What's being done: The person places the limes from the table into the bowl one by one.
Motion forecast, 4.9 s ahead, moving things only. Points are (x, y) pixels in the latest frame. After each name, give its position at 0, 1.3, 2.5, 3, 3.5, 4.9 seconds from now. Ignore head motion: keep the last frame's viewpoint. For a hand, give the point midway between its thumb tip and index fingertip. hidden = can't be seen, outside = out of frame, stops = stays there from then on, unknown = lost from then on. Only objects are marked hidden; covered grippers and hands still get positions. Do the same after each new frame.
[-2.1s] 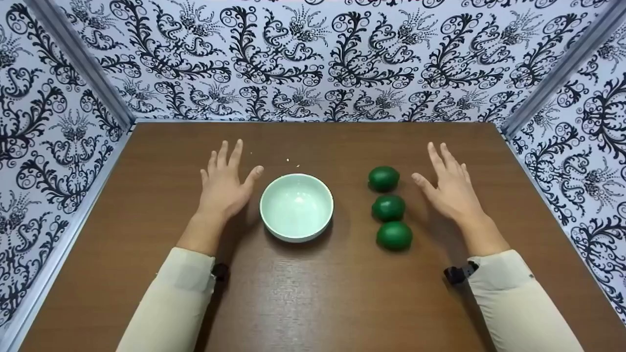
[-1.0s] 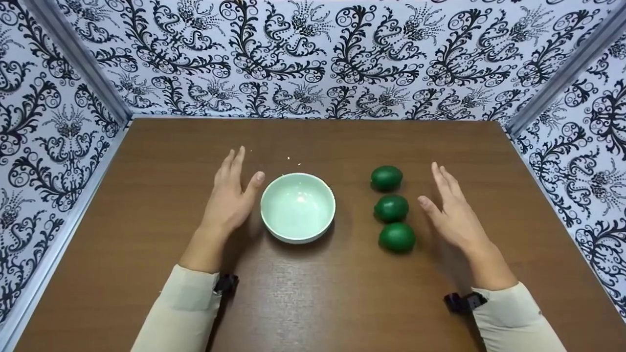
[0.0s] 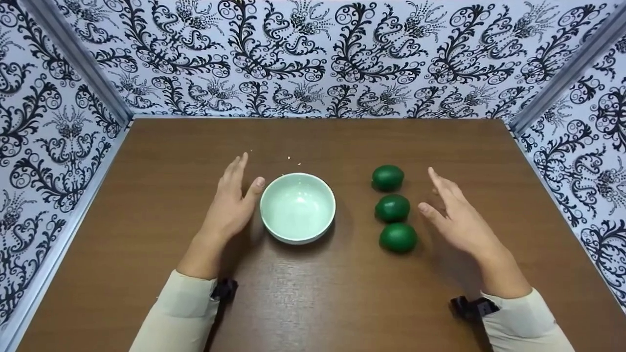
left hand: (256, 168) (268, 179) (274, 190) (277, 195) stops
right hand: (427, 189) (411, 205) (401, 223) (398, 227) (395, 234) (390, 244)

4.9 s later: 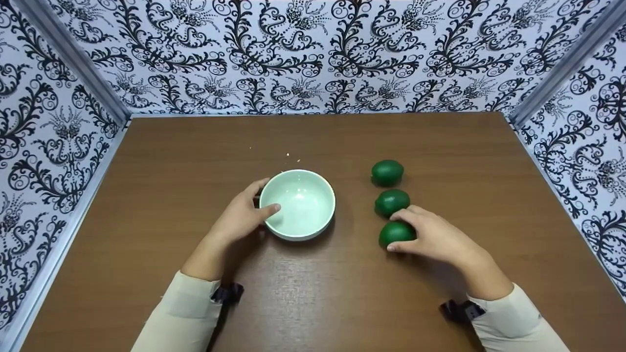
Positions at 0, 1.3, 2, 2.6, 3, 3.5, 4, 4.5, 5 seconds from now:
green lime: (397, 235) (397, 235) (396, 235) (395, 235) (394, 234) (391, 233) (391, 232) (386, 225) (382, 221)
right hand: (391, 239) (391, 239) (390, 240) (388, 238) (387, 237) (385, 236) (385, 235) (380, 230) (377, 224)

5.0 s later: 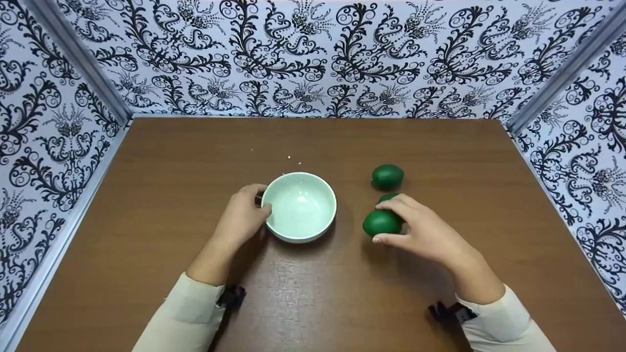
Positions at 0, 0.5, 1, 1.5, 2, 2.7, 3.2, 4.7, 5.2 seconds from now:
green lime: (382, 224) (374, 219) (365, 216) (355, 212) (347, 211) (335, 210) (329, 210) (318, 214) (314, 217)
right hand: (377, 227) (370, 222) (361, 220) (351, 217) (342, 216) (330, 215) (324, 214) (312, 218) (310, 221)

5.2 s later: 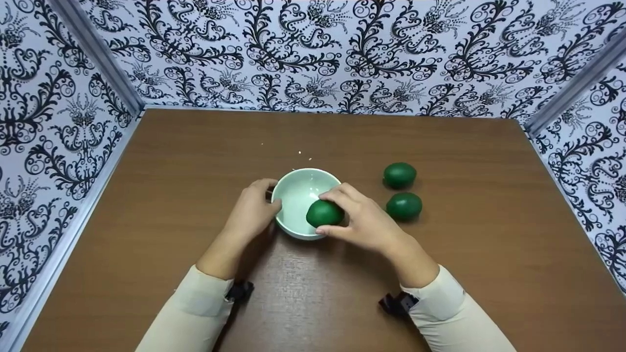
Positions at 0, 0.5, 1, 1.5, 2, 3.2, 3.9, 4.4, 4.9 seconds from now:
green lime: (325, 214) (323, 216) (320, 217) (317, 217) (316, 218) (303, 216) (308, 218) stops

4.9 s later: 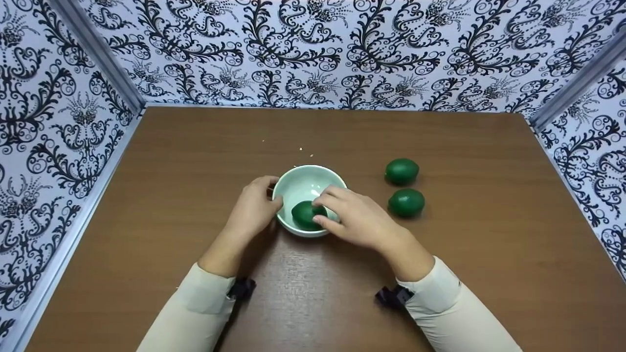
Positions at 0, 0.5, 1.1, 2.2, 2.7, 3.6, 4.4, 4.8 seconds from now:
right hand: (316, 217) (320, 214) (328, 211) (341, 203) (346, 201) (356, 197) (366, 194) (372, 193)

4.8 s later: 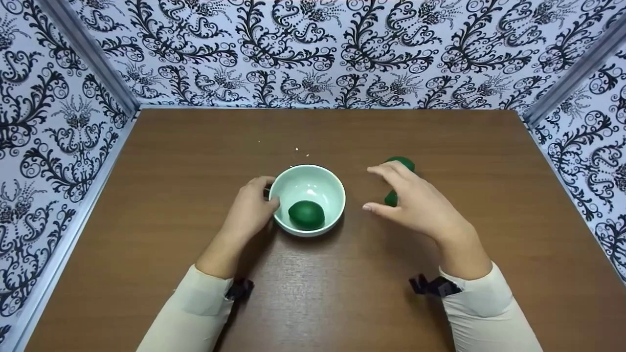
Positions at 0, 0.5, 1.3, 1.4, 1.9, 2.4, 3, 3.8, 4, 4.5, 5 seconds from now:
right hand: (368, 191) (375, 191) (382, 190) (383, 189) (387, 189) (393, 189) (396, 191) (400, 193) (400, 194) (399, 197) (398, 199)

